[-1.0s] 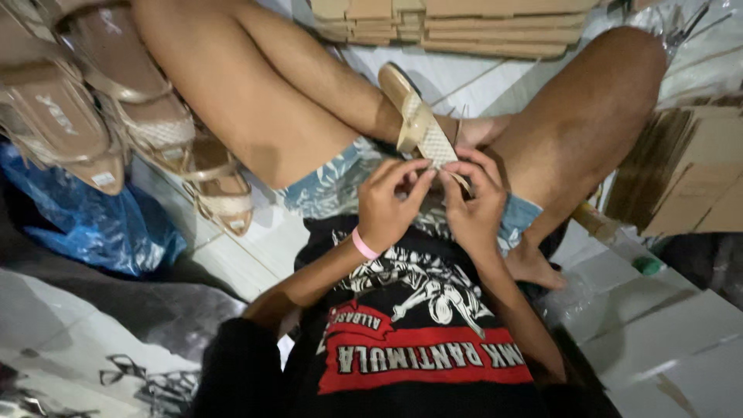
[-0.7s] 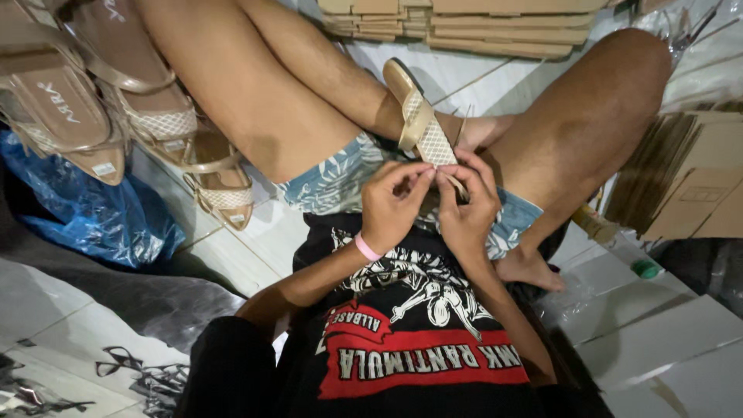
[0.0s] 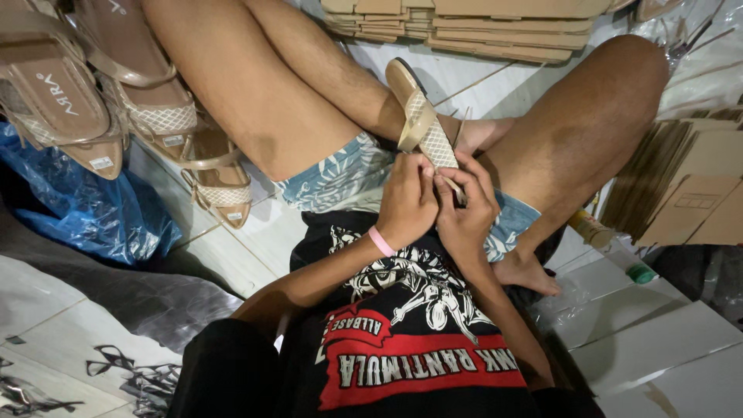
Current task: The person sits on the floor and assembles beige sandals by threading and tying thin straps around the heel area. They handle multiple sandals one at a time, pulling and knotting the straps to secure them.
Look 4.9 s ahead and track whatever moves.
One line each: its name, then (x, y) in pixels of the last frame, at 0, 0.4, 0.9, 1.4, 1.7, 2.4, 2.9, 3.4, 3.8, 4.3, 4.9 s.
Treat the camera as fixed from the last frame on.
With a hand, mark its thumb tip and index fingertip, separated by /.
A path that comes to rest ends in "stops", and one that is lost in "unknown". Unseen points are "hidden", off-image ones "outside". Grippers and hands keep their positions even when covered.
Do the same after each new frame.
left hand: (431, 170)/(427, 167) (444, 175)/(440, 161) (443, 177)/(444, 176) (440, 178)/(444, 171) (440, 174)/(444, 171) (439, 166)/(446, 168) (436, 170)/(444, 172) (435, 164)/(452, 165) (435, 176)/(433, 165) (434, 173)/(436, 167) (434, 182)/(435, 161)
right hand: (441, 177)/(446, 169) (457, 174)/(458, 166) (454, 180)/(452, 174) (451, 180)/(452, 173) stops

